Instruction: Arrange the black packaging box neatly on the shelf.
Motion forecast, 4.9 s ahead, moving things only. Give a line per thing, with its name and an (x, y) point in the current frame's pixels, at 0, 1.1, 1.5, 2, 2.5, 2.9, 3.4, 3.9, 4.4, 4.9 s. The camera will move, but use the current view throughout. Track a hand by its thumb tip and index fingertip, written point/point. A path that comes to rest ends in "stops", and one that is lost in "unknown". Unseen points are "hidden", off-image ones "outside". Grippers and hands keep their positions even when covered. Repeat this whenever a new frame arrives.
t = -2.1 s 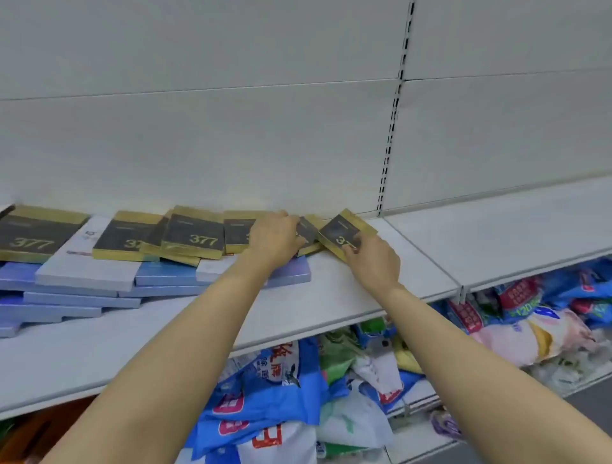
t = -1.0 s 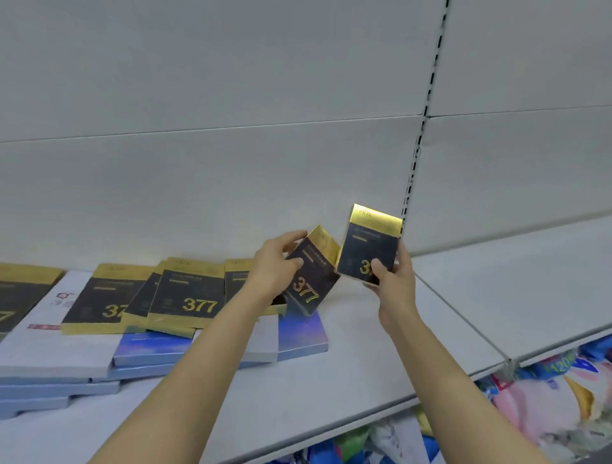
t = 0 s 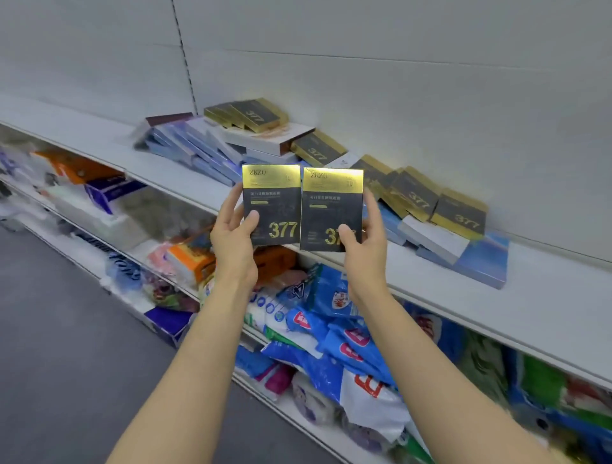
black and gold 377 box: (272, 205) (74, 189) (16, 167) (15, 139) (33, 119) (41, 101) (74, 101) (85, 96) (84, 98) (87, 88)
black and gold 377 box: (332, 209) (129, 180) (78, 164) (63, 138) (71, 116) (71, 104) (97, 108) (102, 115) stops
left hand: (255, 217)/(244, 188) (64, 204)/(47, 180) (11, 180)/outside (13, 150)/outside (30, 126)/(20, 113) (37, 105)/(34, 95) (75, 106)/(75, 96) (86, 106)/(90, 97) (86, 116)/(92, 101) (79, 110)/(83, 100)
right hand: (346, 224)/(367, 187) (137, 187)/(143, 158) (86, 171)/(93, 145) (71, 143)/(74, 120) (73, 119)/(79, 102) (70, 105)/(77, 92) (94, 110)/(102, 99) (97, 112)/(103, 102) (96, 111)/(102, 104) (88, 114)/(101, 108)

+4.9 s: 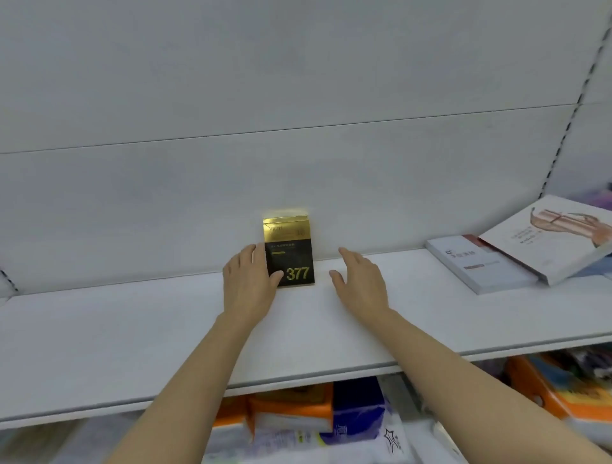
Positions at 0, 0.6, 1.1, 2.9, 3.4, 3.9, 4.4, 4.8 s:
left hand: (279, 269)/(263, 247) (435, 277)/(423, 257) outside outside unknown
right hand: (334, 267)/(342, 246) (488, 292)/(496, 271) outside outside outside outside outside outside

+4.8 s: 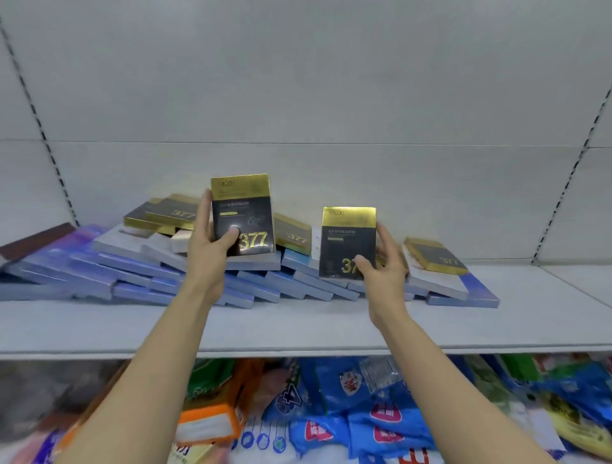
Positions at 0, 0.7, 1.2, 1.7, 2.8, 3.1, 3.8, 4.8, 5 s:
black and gold 377 box: (243, 215) outside outside outside outside outside outside outside outside
black and gold 377 box: (348, 243) (141, 290) outside outside outside outside outside outside outside
left hand: (234, 234)/(211, 193) (10, 312)/outside outside outside outside outside outside outside outside
right hand: (360, 257)/(379, 222) (166, 304)/(184, 255) outside/(13, 258) outside outside outside outside outside outside

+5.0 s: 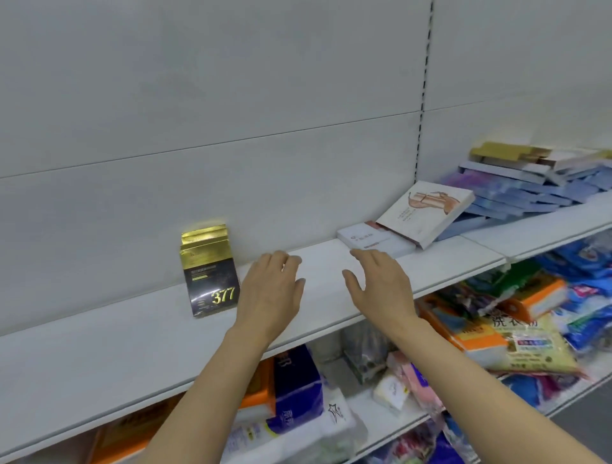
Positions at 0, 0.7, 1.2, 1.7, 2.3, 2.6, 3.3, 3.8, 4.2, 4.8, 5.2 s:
black and gold 377 box: hidden (605, 157) (605, 157) (605, 157) (605, 157) (605, 157) (597, 158) outside outside outside outside
left hand: (298, 283)/(295, 266) (535, 272)/(527, 261) (596, 215)/(588, 206) outside outside outside (602, 151)/(585, 153) outside/(607, 123) outside outside outside
right hand: (346, 273)/(354, 255) (605, 288)/outside outside outside outside outside outside outside outside outside outside

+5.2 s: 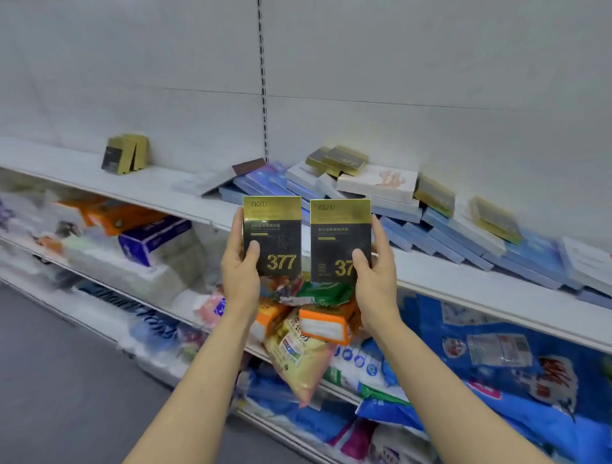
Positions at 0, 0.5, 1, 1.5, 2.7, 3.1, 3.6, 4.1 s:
black and gold 377 box: (273, 236) (152, 213) (109, 191) (105, 166) (102, 152) (115, 149) (112, 143) (112, 143)
black and gold 377 box: (340, 240) (205, 211) (147, 189) (138, 168) (107, 161) stops
left hand: (252, 242)/(239, 209) (129, 217)/(113, 185) (90, 195)/(74, 169) (91, 170)/(78, 144) (92, 152)/(102, 147) (101, 166)/(107, 155) (109, 163)/(112, 150) (148, 177)/(156, 165)
right hand: (358, 247)/(374, 212) (218, 219)/(229, 188) (159, 195)/(162, 166) (147, 173)/(147, 149) (108, 165)/(113, 148) (108, 164)/(117, 155) (117, 164)/(132, 156) (158, 189)/(171, 180)

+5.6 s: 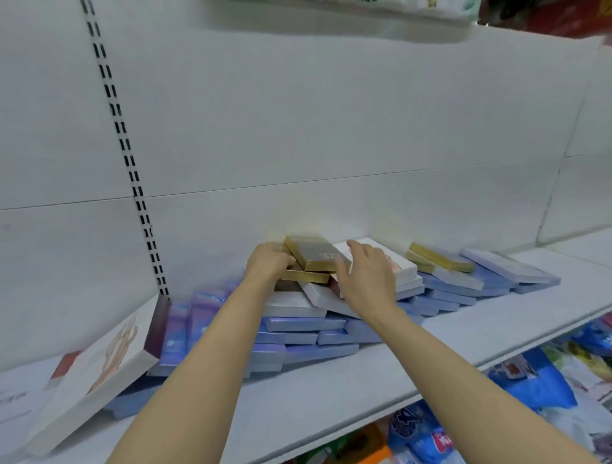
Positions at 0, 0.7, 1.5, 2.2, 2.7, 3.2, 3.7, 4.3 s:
black and gold 377 box: (295, 270) (256, 235) (86, 296) outside outside outside outside outside
black and gold 377 box: (316, 253) (311, 231) (183, 307) outside outside outside outside outside
left hand: (290, 261)/(286, 262) (238, 256)/(225, 211) (56, 317)/(24, 260) outside outside outside outside outside
right hand: (339, 253)/(351, 242) (324, 236)/(332, 214) (202, 315)/(222, 276) outside outside outside outside outside

